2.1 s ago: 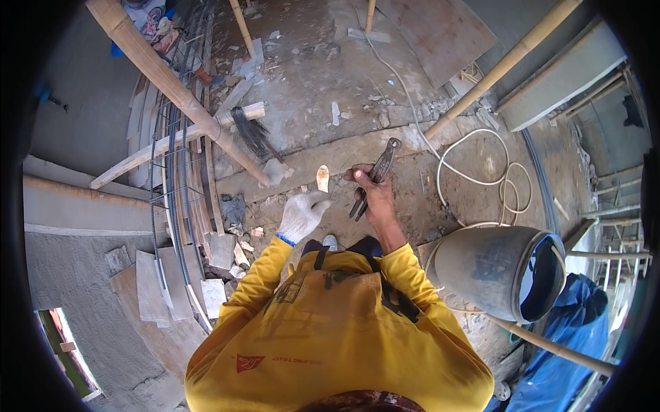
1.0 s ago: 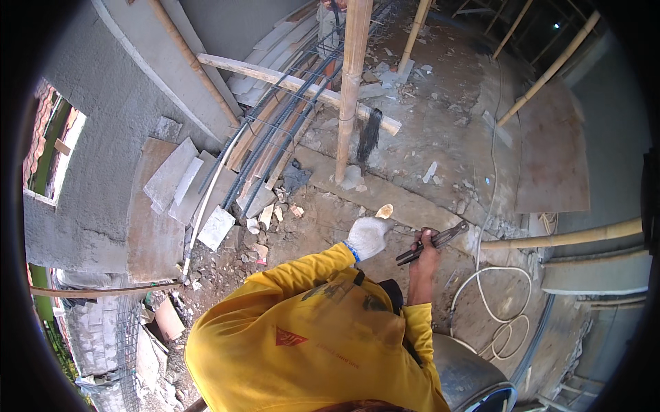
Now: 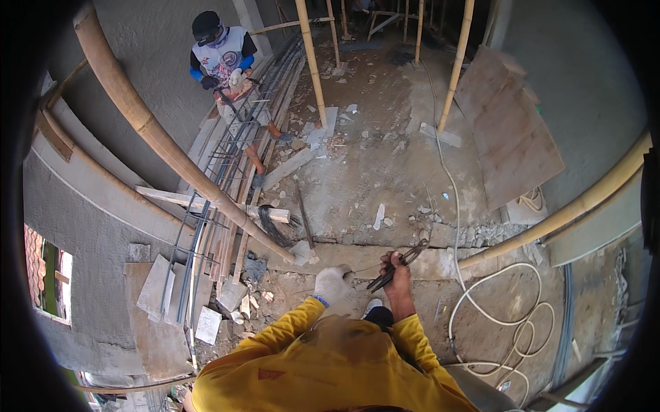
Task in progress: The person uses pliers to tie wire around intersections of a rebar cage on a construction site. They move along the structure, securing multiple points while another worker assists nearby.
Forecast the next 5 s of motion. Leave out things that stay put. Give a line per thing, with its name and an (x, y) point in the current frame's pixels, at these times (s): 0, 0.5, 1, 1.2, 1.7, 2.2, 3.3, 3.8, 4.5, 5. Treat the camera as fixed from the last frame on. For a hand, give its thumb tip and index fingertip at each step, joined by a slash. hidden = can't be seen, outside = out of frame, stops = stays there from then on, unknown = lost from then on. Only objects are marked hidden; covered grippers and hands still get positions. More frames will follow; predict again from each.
metal pliers (tie-wire nippers): (399, 264) (418, 243) (431, 206) (422, 174) (411, 134) (400, 96) (397, 64) (378, 66) (365, 51) (338, 54)
piece of thin tie wire: (362, 272) (380, 259) (393, 215) (384, 192) (383, 152) (383, 111) (371, 74) (356, 65) (357, 57) (346, 71)
left hand: (354, 276)/(350, 272) (374, 260)/(372, 258) (383, 217)/(386, 218) (375, 197)/(377, 197) (370, 155)/(373, 154) (375, 112)/(374, 116) (359, 77)/(359, 80) (347, 63)/(346, 64) (355, 61)/(354, 60) (350, 65)/(336, 61)
right hand: (394, 252)/(389, 254) (417, 230)/(414, 233) (429, 196)/(427, 197) (417, 166)/(416, 168) (408, 126)/(407, 128) (395, 90)/(395, 90) (393, 62)/(392, 63) (374, 62)/(372, 63) (360, 49)/(361, 50) (334, 55)/(335, 58)

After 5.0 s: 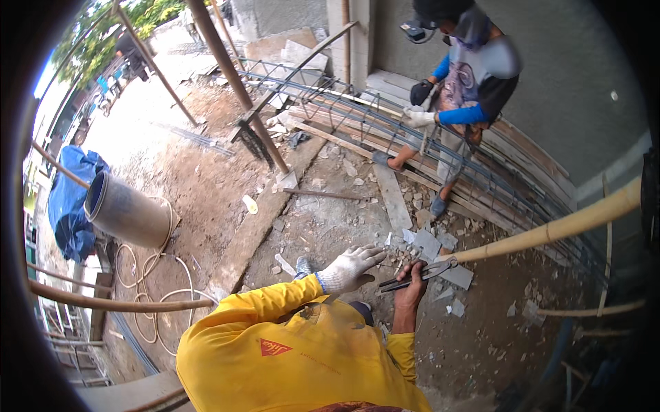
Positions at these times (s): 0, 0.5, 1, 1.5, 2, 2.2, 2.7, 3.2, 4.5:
metal pliers (tie-wire nippers): (421, 274) (295, 191) (265, 165) (280, 105) (276, 89) (276, 90) (275, 92) (275, 96) (239, 81)
piece of thin tie wire: (343, 261) (270, 199) (193, 199) (174, 172) (168, 168) hidden hidden hidden (174, 103)
left hand: (370, 280)/(383, 254) (255, 211)/(262, 203) (188, 214)/(190, 210) (170, 183)/(173, 181) (166, 174)/(169, 174) (162, 171)/(165, 170) (162, 171)/(165, 170) (164, 165)/(168, 165) (167, 106)/(171, 105)
right hand: (419, 263)/(414, 264) (286, 185)/(283, 187) (255, 159)/(256, 164) (275, 105)/(279, 107) (275, 92)/(279, 92) (276, 92)/(280, 91) (275, 94)/(279, 93) (273, 98)/(277, 97) (238, 83)/(241, 80)

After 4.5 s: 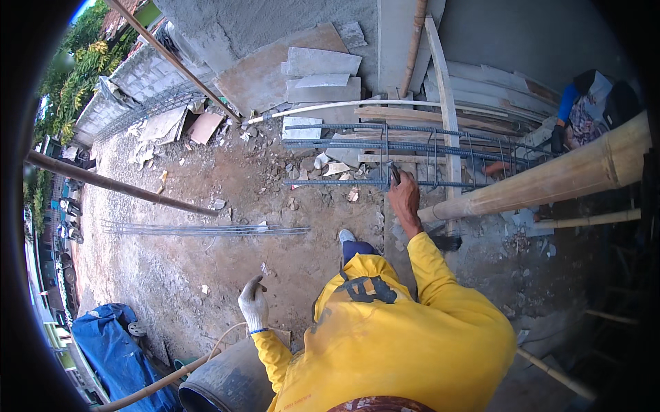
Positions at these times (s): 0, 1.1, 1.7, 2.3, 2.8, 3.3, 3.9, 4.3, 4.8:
metal pliers (tie-wire nippers): (395, 176) (403, 177) (403, 185) (397, 184) (395, 187) (398, 195) (395, 190) (393, 183) (392, 180)
piece of thin tie wire: (262, 270) (198, 166) (248, 101) (314, 67) (348, 50) (389, 35) (457, 59) (458, 60) (459, 64)
left hand: (257, 287)/(259, 278) (194, 159)/(199, 156) (240, 95)/(246, 94) (301, 59)/(307, 64) (339, 41)/(342, 45) (381, 28)/(385, 31) (447, 51)/(450, 54) (445, 53)/(449, 55) (452, 56)/(453, 58)
right hand: (394, 180)/(396, 171) (396, 179)/(406, 178) (397, 182)/(407, 184) (394, 180)/(399, 184) (393, 184)/(396, 187) (398, 184)/(397, 197) (395, 182)/(395, 193) (393, 176)/(390, 186) (393, 174)/(390, 183)

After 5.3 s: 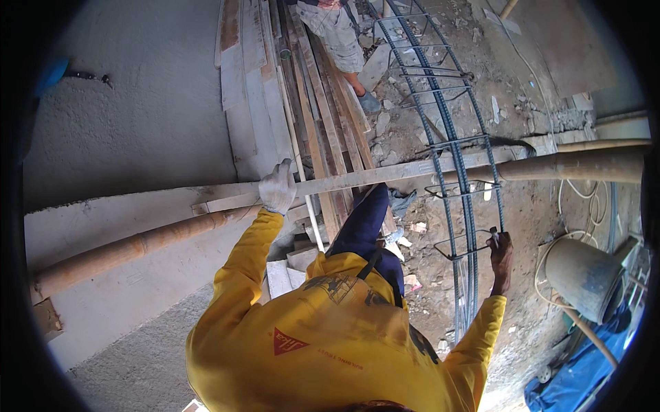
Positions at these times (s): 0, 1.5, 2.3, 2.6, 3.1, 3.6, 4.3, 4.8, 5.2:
metal pliers (tie-wire nippers): (496, 239) (498, 232) (499, 227) (501, 228) (502, 224) (503, 224) (502, 228) stops
left hand: (286, 172)/(288, 162) (285, 151)/(285, 149) (284, 151)/(283, 150) (285, 150)/(283, 145) (286, 152)/(285, 148) (288, 166)/(287, 160) stops

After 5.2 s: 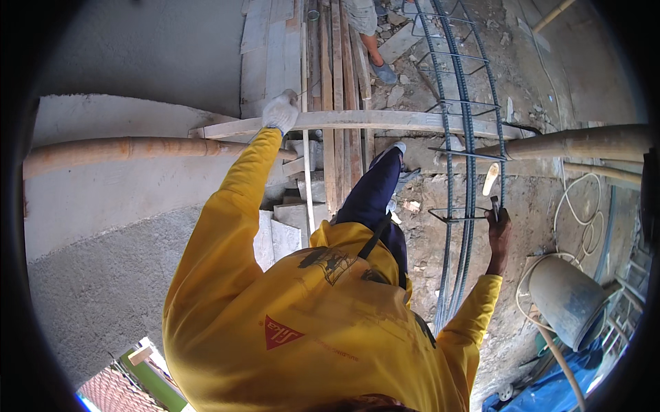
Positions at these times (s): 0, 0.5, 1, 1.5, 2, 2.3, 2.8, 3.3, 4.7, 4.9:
metal pliers (tie-wire nippers): (496, 209) (487, 211) (485, 215) (481, 157) (485, 160) (483, 158) (484, 160) (472, 162) (432, 163) (427, 165)
piece of thin tie wire: hidden (336, 86) (433, 153) (434, 166) (433, 158) (429, 160) (410, 156) (407, 156) (436, 160) (437, 159)
left hand: (293, 98)/(293, 99) (327, 94)/(332, 90) (421, 157)/(423, 158) (423, 170)/(424, 174) (422, 162)/(423, 165) (420, 162)/(422, 166) (395, 152)/(395, 156) (397, 147)/(399, 149) (428, 162)/(426, 162) (429, 158)/(424, 160)
right hand: (487, 211)/(494, 214) (481, 213)/(487, 214) (480, 216)/(484, 218) (476, 161)/(475, 170) (477, 156)/(475, 167) (474, 157)/(473, 165) (474, 159)/(476, 169) (467, 163)/(464, 170) (433, 168)/(441, 164) (422, 174)/(435, 163)

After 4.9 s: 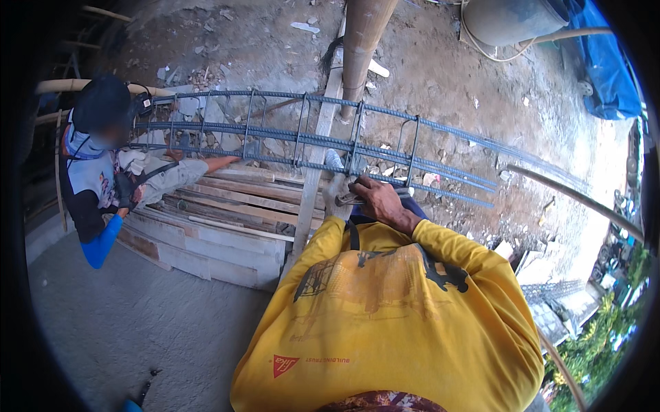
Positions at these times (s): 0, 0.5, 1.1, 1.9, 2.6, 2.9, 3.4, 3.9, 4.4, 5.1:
metal pliers (tie-wire nippers): (352, 200) (355, 207) (358, 205) (437, 172) stops
right hand: (358, 205)/(352, 191) (364, 208)/(357, 192) (367, 202)/(357, 186) (430, 166)/(442, 162) (354, 185)/(359, 173) (355, 178)/(357, 174) (355, 177)/(358, 177) (357, 179)/(353, 169) (360, 171)/(355, 165) (351, 177)/(356, 171)

